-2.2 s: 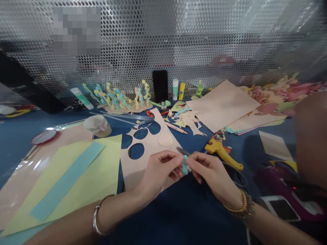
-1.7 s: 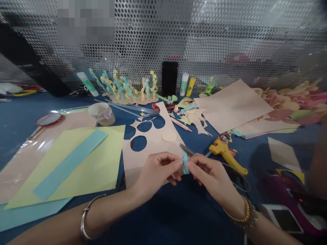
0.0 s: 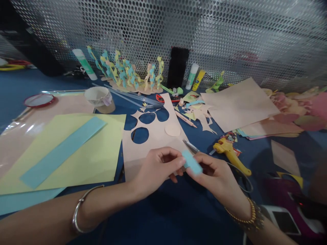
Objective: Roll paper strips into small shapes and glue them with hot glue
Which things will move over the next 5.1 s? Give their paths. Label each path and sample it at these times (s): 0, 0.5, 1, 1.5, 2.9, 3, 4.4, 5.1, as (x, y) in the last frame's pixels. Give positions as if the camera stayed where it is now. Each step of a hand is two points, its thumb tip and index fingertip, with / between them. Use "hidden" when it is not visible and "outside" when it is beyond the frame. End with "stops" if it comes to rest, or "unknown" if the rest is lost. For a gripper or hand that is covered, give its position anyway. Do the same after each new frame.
narrow light blue paper strip: (192, 163) (181, 145) (180, 144) (182, 149) (189, 160) (189, 160) (188, 159) (195, 168)
left hand: (187, 159)/(186, 165) (187, 158)/(186, 166) (181, 151)/(180, 163) (186, 163)/(191, 159) (187, 157)/(185, 161) (184, 153)/(186, 161) (186, 157)/(186, 165) (186, 156)/(184, 161)
right hand: (187, 168)/(188, 170) (187, 167)/(188, 171) (187, 166)/(191, 172) (188, 166)/(191, 171) (189, 164)/(189, 165) (190, 162)/(190, 166) (188, 163)/(187, 167) (193, 156)/(186, 161)

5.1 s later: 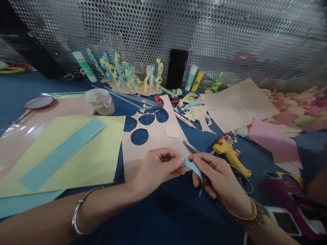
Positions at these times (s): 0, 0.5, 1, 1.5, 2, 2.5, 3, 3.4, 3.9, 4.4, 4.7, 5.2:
narrow light blue paper strip: (195, 169) (208, 180) (176, 153) (176, 151) (180, 149) (189, 162) (187, 162) (188, 162) (197, 176) (184, 154) (181, 156) (184, 154)
left hand: (185, 157)/(183, 162) (186, 160)/(184, 164) (186, 161)/(183, 166) (186, 158)/(183, 167) (179, 156)/(171, 161) (186, 161)/(188, 163) (186, 156)/(186, 165) (186, 160)/(185, 166) (185, 158)/(184, 166) (187, 163)/(186, 166) (185, 158)/(181, 168) (188, 170)/(189, 168)
right hand: (192, 157)/(185, 162) (187, 166)/(185, 167) (188, 166)/(189, 171) (188, 165)/(187, 170) (192, 160)/(194, 167) (191, 164)/(191, 170) (191, 162)/(187, 164) (189, 164)/(190, 174) (188, 164)/(185, 166) (189, 162)/(191, 171) (188, 164)/(188, 169) (191, 161)/(193, 169)

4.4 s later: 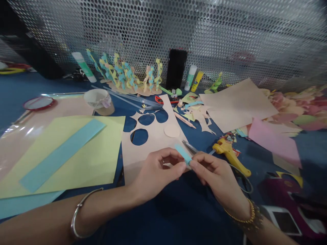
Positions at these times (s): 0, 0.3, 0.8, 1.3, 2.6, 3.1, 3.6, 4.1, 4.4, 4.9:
narrow light blue paper strip: (183, 154) (181, 156) (184, 154) (188, 161) (187, 162) (188, 163) (188, 163) (187, 160) (185, 162) (186, 163)
left hand: (187, 163)/(186, 166) (185, 158)/(181, 168) (188, 170)/(189, 168) (186, 163)/(188, 159) (185, 158)/(184, 165) (183, 156)/(183, 165) (185, 159)/(185, 168) (184, 162)/(186, 164) (184, 158)/(184, 166) (188, 161)/(183, 164)
right hand: (189, 162)/(191, 171) (188, 164)/(188, 169) (191, 161)/(192, 169) (189, 163)/(190, 169) (188, 165)/(187, 169) (192, 158)/(186, 163) (186, 166)/(187, 169) stops

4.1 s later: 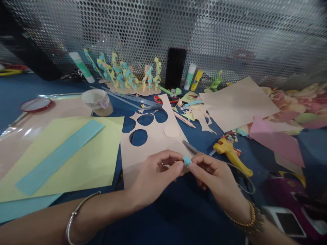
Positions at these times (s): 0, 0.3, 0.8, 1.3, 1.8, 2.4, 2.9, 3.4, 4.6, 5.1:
left hand: (184, 163)/(186, 165) (184, 159)/(184, 167) (188, 162)/(183, 165) (184, 168)/(186, 165) (185, 163)/(188, 163) (188, 164)/(186, 166) (188, 161)/(188, 162) (187, 165)/(184, 156) (187, 165)/(185, 162) (188, 170)/(191, 162)
right hand: (188, 165)/(190, 172) (187, 167)/(189, 172) (187, 167)/(188, 172) (190, 166)/(192, 171) (189, 167)/(192, 172) (189, 167)/(191, 172) (192, 167)/(190, 167) (192, 168)/(191, 160) (187, 166)/(188, 170) (187, 165)/(190, 170)

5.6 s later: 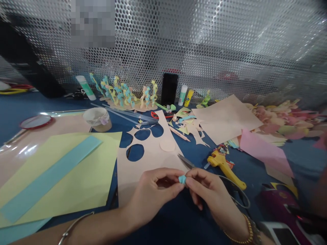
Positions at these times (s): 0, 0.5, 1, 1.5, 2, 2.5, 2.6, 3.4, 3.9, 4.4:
right hand: (184, 176)/(184, 183) (187, 173)/(185, 186) (184, 181)/(184, 184) (182, 183)/(185, 188) (182, 183)/(185, 188) (210, 169)/(203, 171) (210, 167)/(203, 170) (209, 162)/(204, 164) (214, 162)/(206, 163) (211, 163)/(205, 164)

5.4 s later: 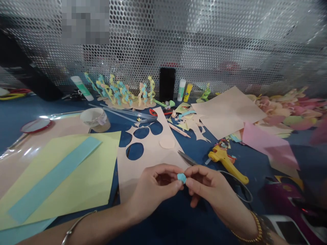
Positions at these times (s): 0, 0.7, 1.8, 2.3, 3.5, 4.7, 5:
right hand: (183, 181)/(182, 178) (181, 187)/(184, 183) (181, 188)/(184, 183) (184, 182)/(185, 179) (184, 182)/(190, 185) (184, 180)/(185, 180) (183, 181)/(185, 184)

